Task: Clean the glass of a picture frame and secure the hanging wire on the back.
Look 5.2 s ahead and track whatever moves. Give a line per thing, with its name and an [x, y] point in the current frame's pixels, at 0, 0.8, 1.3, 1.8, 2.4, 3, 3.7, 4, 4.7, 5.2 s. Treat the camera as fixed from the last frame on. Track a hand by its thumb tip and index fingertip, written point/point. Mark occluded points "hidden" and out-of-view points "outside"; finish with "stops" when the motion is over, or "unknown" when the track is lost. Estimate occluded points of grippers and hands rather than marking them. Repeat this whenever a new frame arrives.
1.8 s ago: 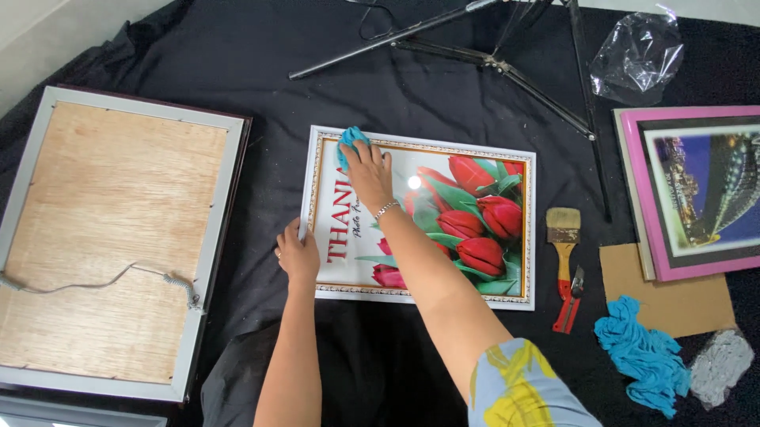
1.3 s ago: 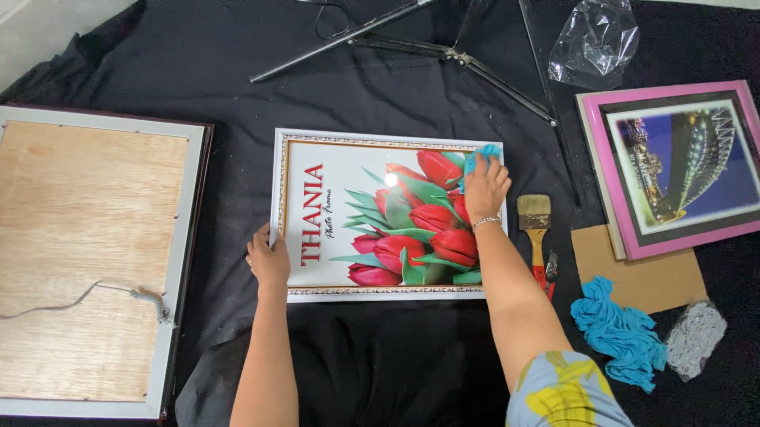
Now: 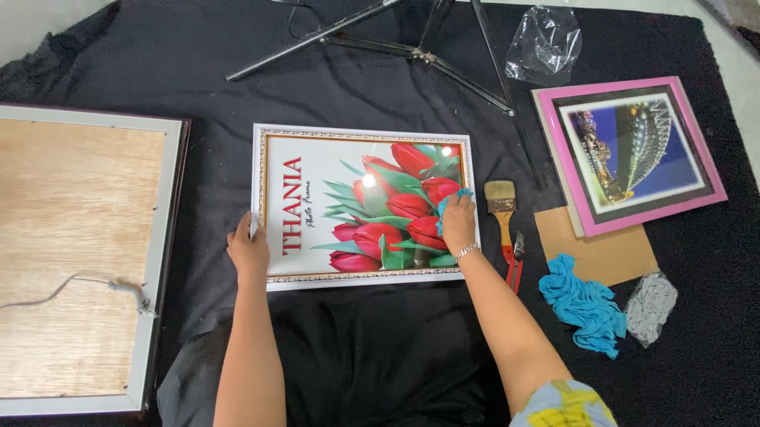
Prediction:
small blue wiping cloth: [454, 206] [438, 190] [422, 235] [410, 154] [385, 252] [373, 147] [328, 246] [319, 176] [298, 263] [289, 158]
left hand: [259, 230]/[248, 217] [264, 230]/[253, 217] [267, 227]/[255, 214] [268, 229]/[258, 217] [273, 226]/[263, 214] [278, 228]/[267, 217] [277, 226]/[268, 216] [276, 226]/[272, 219] [244, 210]/[258, 212] [249, 214]/[265, 214]
right hand: [457, 205]/[454, 203] [434, 207]/[431, 191] [432, 247]/[420, 244] [413, 156]/[413, 146] [394, 270]/[381, 258] [375, 149]/[378, 139] [340, 254]/[329, 247] [331, 184]/[320, 173] [300, 282]/[294, 277] [294, 165]/[287, 153]

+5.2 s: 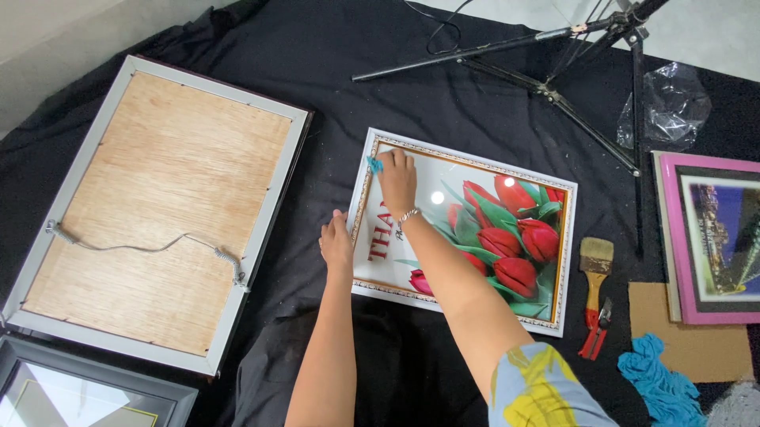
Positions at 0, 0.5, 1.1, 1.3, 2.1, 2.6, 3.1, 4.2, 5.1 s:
small blue wiping cloth: [380, 165] [444, 167] [526, 197] [447, 186] [582, 259] [402, 234] [558, 290] [528, 316] [385, 304]
left hand: [336, 212]/[346, 213] [350, 224]/[343, 217] [352, 230]/[344, 217] [352, 232]/[345, 218] [353, 232]/[345, 221] [353, 236]/[349, 226] [354, 235]/[346, 223] [366, 243]/[365, 241] [354, 236]/[339, 233]
right hand: [382, 172]/[380, 160] [435, 176]/[430, 163] [494, 201]/[504, 190] [414, 195]/[422, 178] [535, 251]/[548, 236] [373, 236]/[372, 210] [515, 278]/[520, 259] [495, 298]/[495, 279] [372, 285]/[360, 278]

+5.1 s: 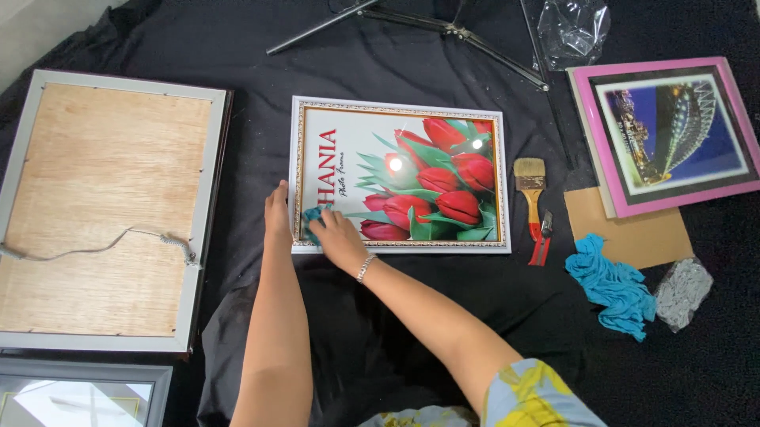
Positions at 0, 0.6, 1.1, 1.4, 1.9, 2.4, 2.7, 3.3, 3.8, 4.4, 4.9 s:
white picture frame with tulip print: [399, 176] [380, 171] [379, 154] [371, 139] [367, 141] [380, 150] [387, 148] [411, 217] [403, 258] [408, 242] [417, 184]
small blue wiping cloth: [316, 221] [524, 214] [525, 218] [547, 267] stops
left hand: [287, 178]/[280, 184] [286, 197]/[269, 194] [288, 209]/[257, 216] [283, 179]/[250, 194] [304, 222]/[292, 198] [292, 194]/[290, 207] [306, 184]/[283, 193] [309, 262]/[268, 260] [291, 307]/[263, 297] [283, 222]/[263, 211] [290, 185]/[255, 173]
right hand: [327, 231]/[313, 226] [519, 214]/[516, 204] [510, 201]/[516, 186] [479, 198]/[480, 192] [468, 204]/[481, 194] [483, 189]/[484, 208] [495, 185]/[502, 191] [560, 250]/[558, 235] [562, 270]/[550, 261] [604, 248]/[573, 238] [500, 211]/[541, 181]

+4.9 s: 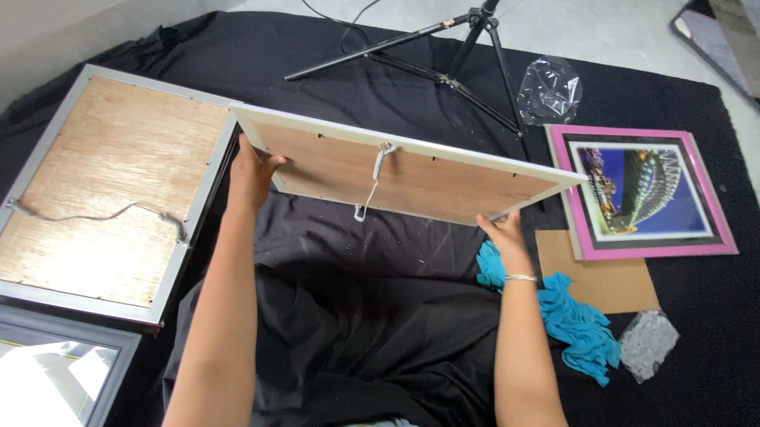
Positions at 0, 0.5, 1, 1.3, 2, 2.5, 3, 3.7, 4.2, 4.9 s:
white picture frame with tulip print: [398, 172] [407, 155] [397, 178] [391, 188] stops
small blue wiping cloth: [490, 266] [490, 266] [490, 266] [490, 266] [490, 266] [541, 266] [547, 279] stops
paintbrush with red-tipped handle: [499, 180] [499, 180] [499, 180] [499, 180] [499, 180] [499, 180] [523, 215] [484, 225] [311, 199] [509, 216]
left hand: [288, 156]/[260, 142] [281, 182]/[272, 177] [290, 204]/[280, 196] [286, 214]/[274, 203] [298, 229]/[269, 200] [340, 234]/[316, 210] [294, 215]/[271, 218] [277, 202]/[280, 214] [238, 208]/[239, 215] [264, 197]/[267, 206]
right hand: [472, 215]/[511, 194] [475, 218]/[504, 212] [468, 227]/[479, 226] [465, 233]/[479, 231] [460, 242]/[474, 233] [528, 250]/[529, 264] [505, 245]/[521, 244] [466, 228]/[469, 228] [306, 193]/[311, 199] [515, 206]/[520, 212]

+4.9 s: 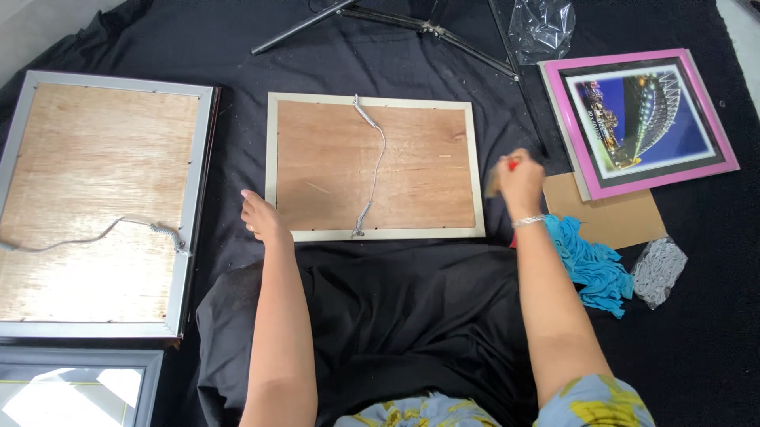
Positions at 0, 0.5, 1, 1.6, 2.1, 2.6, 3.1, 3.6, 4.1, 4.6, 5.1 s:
paintbrush with red-tipped handle: [501, 174] [256, 176] [440, 152] [347, 144] [338, 107] [484, 115] [284, 107] [424, 140] [416, 167] [313, 191] [497, 205]
left hand: [241, 190]/[248, 198] [238, 201]/[255, 205] [245, 196]/[251, 204] [257, 196]/[262, 201] [257, 197]/[264, 204] [256, 199]/[263, 205] [261, 199]/[270, 205] [256, 199]/[268, 203] [254, 199]/[269, 201] [244, 209]/[253, 212] [263, 204]/[261, 198]
right hand: [505, 157]/[512, 162] [253, 168]/[261, 173] [446, 142]/[452, 141] [340, 140]/[346, 149] [345, 94]/[348, 96] [489, 98]/[494, 101] [276, 101]/[286, 105] [438, 129]/[440, 127] [413, 159]/[413, 168] [319, 177]/[320, 181] [502, 190]/[506, 195]

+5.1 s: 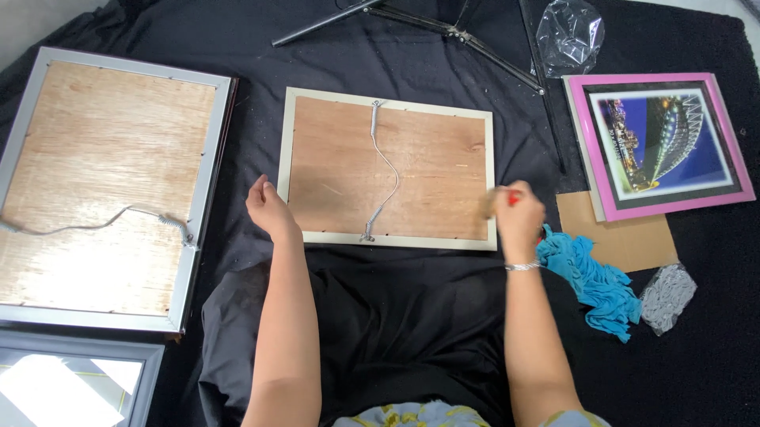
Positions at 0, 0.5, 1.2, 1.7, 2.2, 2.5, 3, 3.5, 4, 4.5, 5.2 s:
paintbrush with red-tipped handle: [498, 203] [296, 202] [538, 190] [514, 188] stops
left hand: [267, 184]/[266, 178] [233, 206]/[229, 195] [334, 187]/[336, 178] [384, 218]/[390, 203] [372, 231]/[377, 214] [371, 230]/[375, 213] [374, 233]/[377, 218] [376, 227]/[377, 219] [335, 194]/[337, 182] [251, 197]/[246, 194] [276, 202]/[260, 198]
right hand: [504, 189]/[507, 195] [291, 193]/[299, 198] [531, 195]/[532, 191] [477, 206]/[474, 197] [450, 223]/[452, 220] [450, 227]/[449, 217] [439, 230]/[444, 219] [442, 234]/[443, 225] [390, 222]/[391, 210] [304, 238]/[306, 224] [310, 246]/[309, 227]

